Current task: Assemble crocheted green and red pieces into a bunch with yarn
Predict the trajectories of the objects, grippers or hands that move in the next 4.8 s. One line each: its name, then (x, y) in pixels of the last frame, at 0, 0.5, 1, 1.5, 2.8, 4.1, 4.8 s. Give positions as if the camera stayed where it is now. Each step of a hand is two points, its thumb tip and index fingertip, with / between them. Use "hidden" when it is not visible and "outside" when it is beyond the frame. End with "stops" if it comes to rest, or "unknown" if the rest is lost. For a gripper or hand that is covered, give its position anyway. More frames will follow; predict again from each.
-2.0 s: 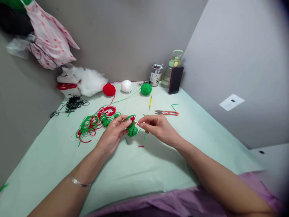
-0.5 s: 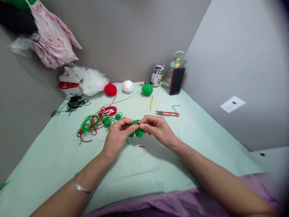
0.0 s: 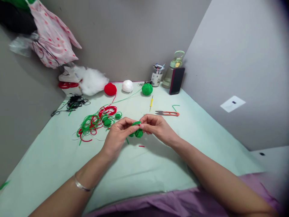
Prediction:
green and red crocheted bunch: (137, 130) (137, 131) (141, 141) (138, 146) (131, 127) (133, 131) (135, 141)
thin metal yarn needle: hidden hidden hidden (150, 111) (142, 121) (140, 123) (144, 121)
left hand: (139, 125)/(136, 125) (140, 124)/(139, 127) (145, 131)/(142, 135) (149, 134)/(143, 140) (135, 122)/(133, 120) (138, 125)/(136, 125) (144, 133)/(141, 137)
right hand: (139, 126)/(140, 127) (140, 126)/(136, 119) (142, 124)/(143, 126) (149, 113)/(153, 116) (145, 120)/(143, 122) (140, 126)/(138, 125) (144, 117)/(145, 122)

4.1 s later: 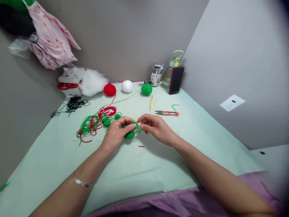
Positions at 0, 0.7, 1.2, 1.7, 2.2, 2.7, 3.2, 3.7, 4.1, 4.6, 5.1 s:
green and red crocheted bunch: (132, 131) (135, 141) (139, 150) (134, 138) (135, 140) (132, 136) (130, 130) (132, 131) (132, 131) (132, 134) (131, 134)
orange thread snips: (168, 113) (168, 113) (168, 113) (168, 113) (168, 113) (162, 113) (155, 112) (142, 122) (143, 123) (160, 116) (167, 120)
thin metal yarn needle: (139, 124) (143, 121) (145, 119) (147, 117) (148, 115) hidden hidden hidden hidden hidden hidden
left hand: (138, 125)/(135, 125) (143, 133)/(140, 137) (150, 146)/(146, 148) (142, 131)/(141, 132) (142, 132)/(141, 128) (138, 127)/(141, 124) (134, 123)/(135, 115) (135, 123)/(136, 114) (136, 124)/(137, 115) (137, 126)/(138, 116) (136, 126)/(139, 120)
right hand: (140, 126)/(138, 126) (143, 118)/(145, 122) (152, 111)/(157, 112) (145, 115)/(143, 121) (150, 110)/(152, 118) (167, 111)/(160, 107) (154, 110)/(148, 112) (143, 122)/(138, 127) (143, 122)/(144, 132) (155, 112)/(152, 109) (168, 105)/(162, 101)

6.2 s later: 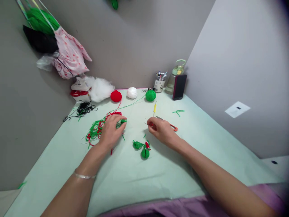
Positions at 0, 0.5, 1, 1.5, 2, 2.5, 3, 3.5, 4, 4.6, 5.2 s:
small green crocheted ball with yarn tail: (123, 122) (125, 126) (145, 131) (139, 138) hidden hidden hidden hidden hidden hidden hidden
thin metal yarn needle: (146, 124) (146, 123) (145, 123) (144, 124) (143, 125) (142, 127) (142, 128) (142, 128) hidden hidden hidden
left hand: (126, 123)/(128, 121) (124, 121)/(126, 122) (139, 128)/(138, 135) (135, 123)/(140, 128) (140, 133)/(146, 128) (139, 132)/(145, 122) (138, 132)/(145, 122) (138, 133)/(144, 122) (138, 133)/(143, 123) stops
right hand: (152, 127)/(148, 126) (147, 125)/(146, 126) (146, 126)/(148, 127) (149, 123)/(150, 124) (145, 127)/(146, 128) (145, 129)/(142, 132) (144, 129)/(143, 133) stops

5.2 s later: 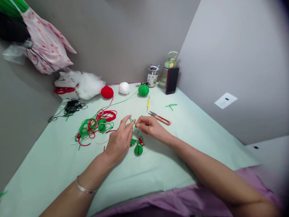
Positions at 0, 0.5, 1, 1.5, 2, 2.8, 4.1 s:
small green crocheted ball with yarn tail: hidden (130, 134) (130, 134) (130, 134) (130, 133) (131, 134) (139, 126)
thin metal yarn needle: hidden (134, 126) (134, 126) (135, 124) (134, 125) (140, 132) hidden
left hand: (130, 129)/(136, 121) (132, 123)/(131, 124) (132, 125)/(130, 127) (131, 125)/(129, 125) (133, 125)/(130, 129) stops
right hand: (136, 125)/(138, 129) (136, 126)/(136, 129) (137, 127)/(137, 132) (138, 124)/(138, 127) (137, 126)/(136, 129) (136, 129)/(131, 125) (131, 137)/(137, 129)

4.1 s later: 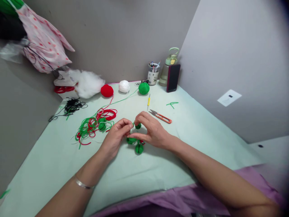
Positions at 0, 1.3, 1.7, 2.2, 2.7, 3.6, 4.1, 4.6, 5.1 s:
small green crocheted ball with yarn tail: (138, 125) (135, 126) (136, 126) (136, 123) (136, 128) (135, 128) (133, 128) (142, 126) (144, 130)
right hand: (131, 136)/(136, 128) (138, 124)/(136, 127) (138, 123)/(138, 126) (140, 121)/(139, 125) (139, 124)/(139, 127) (136, 124)/(138, 125) (135, 128)/(130, 125) (140, 118)/(140, 121) (137, 121)/(137, 123)

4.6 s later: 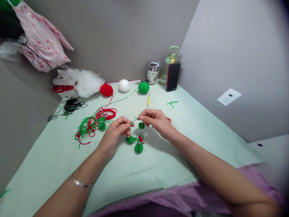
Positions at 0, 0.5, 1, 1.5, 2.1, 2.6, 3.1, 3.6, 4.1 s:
small green crocheted ball with yarn tail: (142, 125) (144, 129) (147, 133) (147, 136) (148, 136) (148, 136) (147, 136) (145, 134) (148, 128)
left hand: (131, 124)/(130, 126) (132, 123)/(130, 126) (132, 124)/(132, 126) (132, 126)/(132, 129) (132, 125)/(131, 127) (133, 125)/(132, 127) (135, 124)/(133, 128) (131, 121)/(128, 124) (128, 120)/(122, 119)
right hand: (140, 117)/(140, 121) (137, 120)/(137, 122) (137, 122)/(135, 127) (137, 128)/(137, 130) (140, 126)/(135, 126) (133, 129)/(135, 129) (133, 129)/(135, 130) (135, 124)/(137, 126) (141, 116)/(141, 119)

